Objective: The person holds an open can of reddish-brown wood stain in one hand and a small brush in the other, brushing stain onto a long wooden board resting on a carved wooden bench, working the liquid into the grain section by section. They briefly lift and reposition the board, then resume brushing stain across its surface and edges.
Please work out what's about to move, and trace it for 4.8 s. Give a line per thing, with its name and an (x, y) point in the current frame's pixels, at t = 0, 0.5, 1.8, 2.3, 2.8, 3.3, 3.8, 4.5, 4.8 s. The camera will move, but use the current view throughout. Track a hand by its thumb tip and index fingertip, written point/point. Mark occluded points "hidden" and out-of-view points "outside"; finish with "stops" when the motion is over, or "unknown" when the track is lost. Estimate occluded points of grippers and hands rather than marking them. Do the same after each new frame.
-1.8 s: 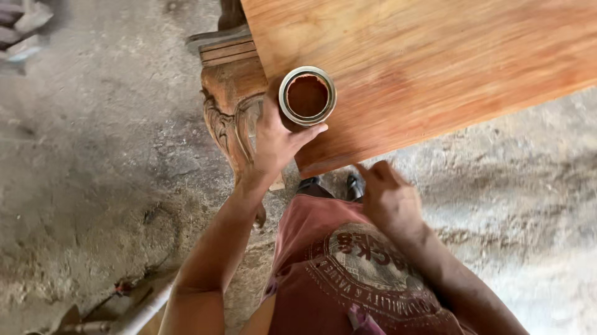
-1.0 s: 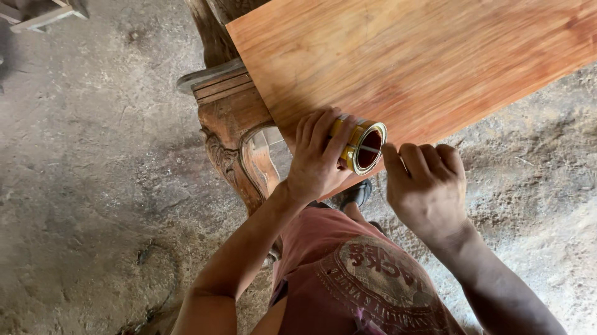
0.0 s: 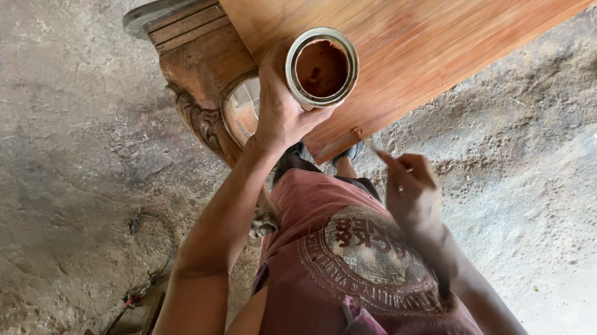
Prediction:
open yellow can of wood stain: (321, 70) (321, 69) (331, 65) (343, 63) (335, 65) (332, 66) (332, 67) stops
small thin applicator tool: (377, 150) (363, 149) (413, 125) (459, 100) (455, 99) (415, 119) (408, 120) (440, 110) (449, 100)
left hand: (341, 95)/(295, 38) (346, 93)/(294, 35) (353, 94)/(318, 33) (360, 93)/(334, 29) (356, 97)/(323, 30) (353, 98)/(320, 30) (352, 99)/(320, 32) stops
right hand: (396, 163)/(387, 153) (368, 170)/(362, 156) (423, 137)/(410, 133) (460, 113)/(452, 100) (459, 112)/(452, 103) (435, 121)/(425, 115) (429, 126)/(420, 120) (454, 117)/(448, 110) (459, 109)/(450, 104)

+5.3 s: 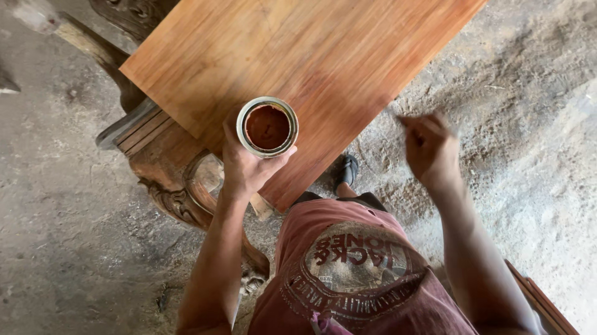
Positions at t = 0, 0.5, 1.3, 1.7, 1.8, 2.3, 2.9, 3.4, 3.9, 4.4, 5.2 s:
open yellow can of wood stain: (267, 128) (266, 129) (274, 125) (280, 119) (279, 119) (283, 115) (282, 111) (267, 115) (342, 70) (349, 57) (349, 62)
small thin applicator tool: (396, 116) (406, 96) (365, 81) (312, 70) (323, 62) (332, 81) (293, 112) (437, 87) (482, 51) (474, 16) (429, 58)
left hand: (294, 147)/(247, 105) (294, 147)/(246, 107) (297, 144)/(243, 103) (299, 140)/(253, 102) (298, 139)/(254, 101) (304, 139)/(253, 95) (301, 135)/(255, 91) (295, 140)/(258, 97) (366, 97)/(336, 49) (370, 81)/(349, 30) (371, 88)/(346, 38)
right hand: (407, 119)/(397, 119) (415, 93)/(407, 90) (380, 86)/(373, 80) (326, 72)/(312, 56) (331, 63)/(320, 49) (353, 76)/(339, 70) (321, 118)/(317, 106) (465, 95)/(452, 86) (497, 60)/(491, 54) (487, 24)/(471, 13) (455, 46)/(447, 53)

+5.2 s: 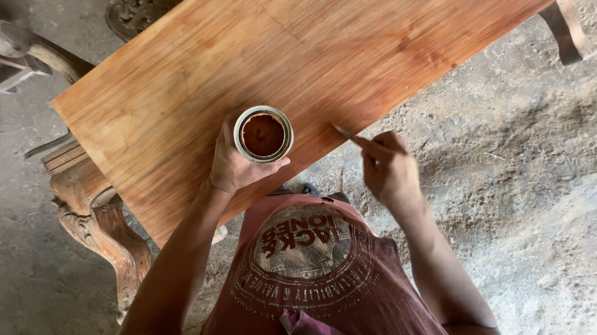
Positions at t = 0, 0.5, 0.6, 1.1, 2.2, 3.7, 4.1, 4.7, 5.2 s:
open yellow can of wood stain: (263, 135) (263, 135) (263, 136) (262, 134) (262, 137) (300, 108) (343, 88) (341, 91) (370, 92)
small thin applicator tool: (356, 140) (398, 123) (403, 133) (419, 113) (428, 103) (475, 63) (466, 64) (483, 62) (445, 93)
left hand: (286, 160)/(259, 115) (285, 159)/(261, 117) (285, 158)/(261, 117) (285, 159)/(258, 115) (285, 160)/(255, 116) (327, 132)/(293, 89) (367, 111)/(327, 68) (364, 112)/(326, 73) (381, 112)/(359, 62)
right hand: (380, 135)/(374, 139) (405, 137)/(401, 122) (416, 145)/(408, 132) (433, 131)/(420, 121) (445, 110)/(436, 101) (491, 79)/(476, 63) (486, 73)/(465, 55) (493, 84)/(479, 73) (479, 96)/(459, 92)

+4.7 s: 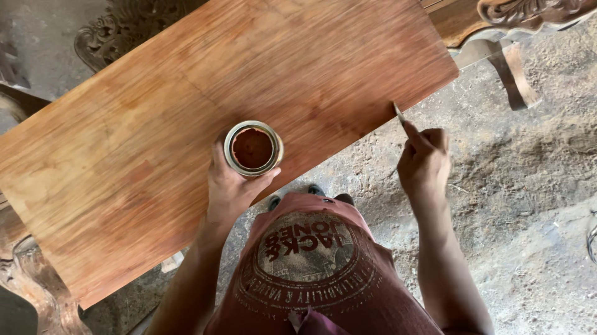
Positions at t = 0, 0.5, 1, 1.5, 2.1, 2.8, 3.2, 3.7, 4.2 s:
open yellow can of wood stain: (254, 149) (280, 152) (292, 153) (263, 148) (263, 148) (263, 148) (263, 148) (264, 147) (186, 215)
small thin applicator tool: (402, 120) (354, 153) (333, 154) (412, 130) (409, 132) (400, 121) (370, 144) (422, 104) (369, 122)
left hand: (277, 168)/(238, 133) (296, 167)/(262, 128) (301, 170)/(274, 128) (286, 167)/(251, 133) (287, 167)/(251, 135) (288, 168)/(250, 134) (288, 168)/(250, 134) (288, 168)/(254, 133) (221, 219)/(154, 202)
right hand: (410, 141)/(399, 129) (382, 158)/(366, 153) (358, 159)/(349, 157) (427, 146)/(421, 136) (420, 141)/(412, 132) (413, 135)/(403, 125) (397, 139)/(389, 138) (428, 121)/(420, 118) (375, 128)/(370, 120)

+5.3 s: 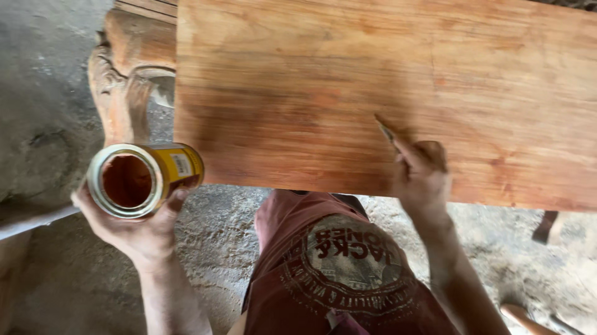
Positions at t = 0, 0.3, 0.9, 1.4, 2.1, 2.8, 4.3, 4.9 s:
open yellow can of wood stain: (154, 173) (151, 159) (68, 192) (91, 96) (100, 89) (105, 0) outside outside
small thin applicator tool: (390, 136) (403, 141) (373, 165) (334, 197) (221, 190) (287, 205) (354, 274) (412, 216)
long wooden board: (424, 98) (424, 98) (424, 98) (424, 98) (424, 98) (424, 98) (364, 186) (464, 82)
left hand: (184, 192)/(108, 172) (179, 177)/(104, 151) (106, 197)/(12, 182) (130, 118)/(61, 78) (140, 121)/(78, 63) (156, 27)/outside (196, 124)/(211, 122) (244, 47)/(212, 5)
right hand: (402, 156)/(395, 141) (397, 157)/(388, 146) (385, 184)/(379, 174) (336, 219)/(335, 203) (232, 211)/(228, 193) (287, 222)/(291, 209) (360, 244)/(356, 250) (430, 187)/(422, 187)

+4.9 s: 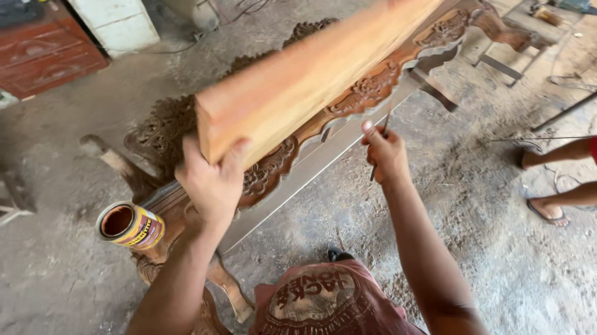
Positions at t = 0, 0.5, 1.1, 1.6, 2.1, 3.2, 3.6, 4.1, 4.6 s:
small thin applicator tool: (382, 141) (358, 126) (368, 151) (368, 149) (358, 113) (332, 120) (286, 147) (266, 170) (279, 220)
long wooden board: (322, 74) (286, 92) (316, 109) (321, 106) stops
left hand: (244, 141)/(216, 144) (173, 154)/(163, 157) (179, 152)/(169, 160) (248, 134)/(231, 127) (270, 140)/(253, 131) (282, 167)/(264, 154) (219, 220)/(216, 232) (149, 263)/(123, 271) (189, 248)/(175, 245)
right hand: (368, 121)/(368, 129) (348, 99)/(347, 117) (353, 148)/(359, 153) (365, 156)/(367, 162) (366, 114)/(363, 109) (333, 124)/(326, 125) (292, 148)/(285, 145) (279, 180)/(264, 180) (291, 210)/(280, 215)

